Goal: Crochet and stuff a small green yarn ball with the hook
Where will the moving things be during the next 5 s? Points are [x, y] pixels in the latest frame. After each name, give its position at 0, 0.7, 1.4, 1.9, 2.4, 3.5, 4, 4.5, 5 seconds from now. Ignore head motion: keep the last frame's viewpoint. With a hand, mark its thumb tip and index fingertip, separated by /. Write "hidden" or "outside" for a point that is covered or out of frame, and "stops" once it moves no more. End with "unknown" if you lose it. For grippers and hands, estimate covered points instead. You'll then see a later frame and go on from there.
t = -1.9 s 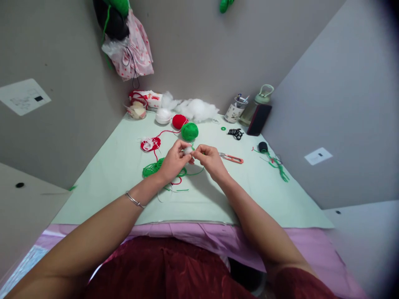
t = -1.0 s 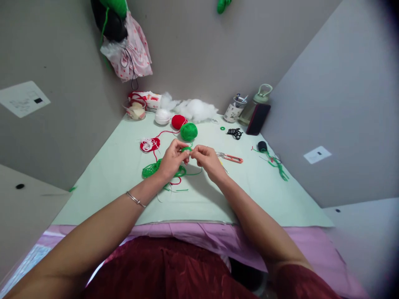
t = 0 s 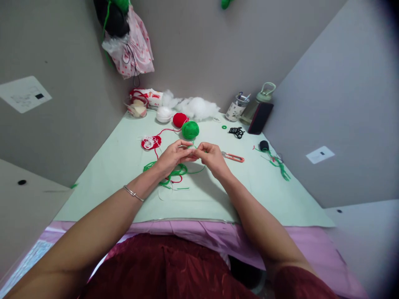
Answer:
right hand: [192, 149]/[199, 156] [188, 144]/[196, 157] [188, 153]/[192, 160] [193, 153]/[196, 158] [191, 152]/[199, 158] [191, 151]/[198, 158] [191, 155]/[190, 160] [194, 145]/[198, 150] [189, 147]/[195, 158]

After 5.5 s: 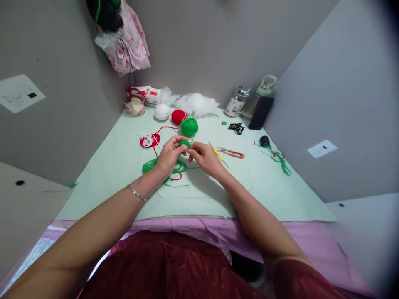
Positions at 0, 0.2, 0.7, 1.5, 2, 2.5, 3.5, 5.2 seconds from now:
yellow crochet hook: [218, 154] [218, 154] [215, 150] [206, 153] [202, 162] [209, 160] [203, 166] hidden
right hand: [187, 151]/[189, 157] [185, 152]/[188, 161] [215, 148]/[212, 146] [201, 147]/[195, 146] [190, 152]/[185, 155] [193, 150]/[191, 153] [187, 151]/[184, 156] unknown

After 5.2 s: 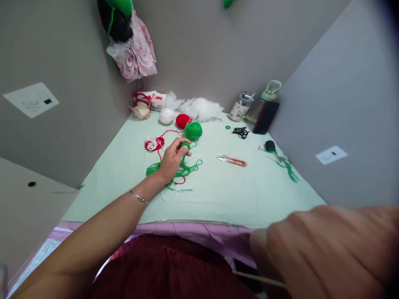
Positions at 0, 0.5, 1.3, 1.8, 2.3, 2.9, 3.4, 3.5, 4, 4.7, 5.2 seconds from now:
small green crochet ball: [185, 147] [189, 149] [191, 149] [193, 152] [196, 151] [191, 151] [192, 153] [192, 153] [192, 153] [194, 152] [185, 143]
yellow crochet hook: hidden hidden [213, 153] [207, 155] [211, 155] [213, 169] [214, 172] [215, 172] [220, 169] [207, 178] [208, 166]
left hand: [189, 147]/[191, 145] [191, 150]/[194, 148] [196, 151]/[195, 146] [200, 156]/[200, 151] [199, 151]/[201, 148] [195, 152]/[195, 149] [194, 154]/[196, 150] [193, 154]/[196, 151] [194, 155]/[198, 152] [193, 155]/[198, 152] [186, 144]/[188, 140]

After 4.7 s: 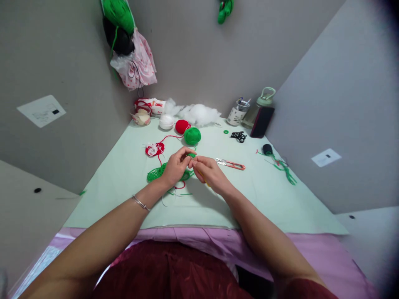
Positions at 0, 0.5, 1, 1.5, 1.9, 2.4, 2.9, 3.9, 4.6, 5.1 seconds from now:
small green crochet ball: [192, 155] [183, 148] [188, 151] [188, 152] [190, 151] [191, 154] [189, 155] [192, 156] [188, 155] [191, 157]
yellow crochet hook: [205, 180] [203, 167] [201, 154] stops
left hand: [191, 158]/[196, 156] [185, 148]/[186, 144] [189, 151]/[189, 148] [192, 153]/[184, 150] [194, 154]/[193, 149] [196, 156]/[193, 152] [194, 156]/[188, 154] [196, 155]/[188, 154] [193, 155]/[186, 153] [194, 157]/[189, 156]
right hand: [193, 163]/[193, 168] [200, 158]/[194, 161] [209, 152]/[207, 147] [192, 160]/[195, 166] [202, 147]/[206, 151] [192, 153]/[197, 165] [193, 159]/[193, 166] [194, 158]/[197, 165] [198, 154]/[202, 161] [191, 160]/[197, 166]

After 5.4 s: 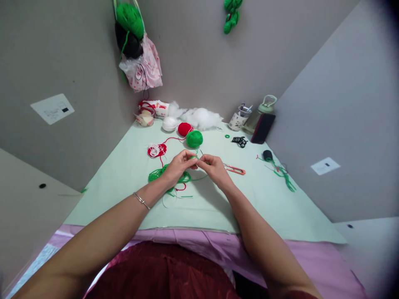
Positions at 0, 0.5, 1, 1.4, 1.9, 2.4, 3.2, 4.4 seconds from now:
left hand: [200, 159]/[195, 157] [194, 156]/[193, 154] [199, 162]/[196, 155] [195, 159]/[192, 156] [195, 159]/[190, 159] [196, 160]/[190, 159] [193, 155]/[189, 150] [193, 156]/[183, 153]
right hand: [196, 161]/[200, 167] [193, 164]/[193, 170] [194, 156]/[200, 169] [194, 161]/[195, 169] [193, 163]/[199, 169] [195, 165]/[195, 171] [205, 154]/[202, 152] [193, 163]/[192, 169]

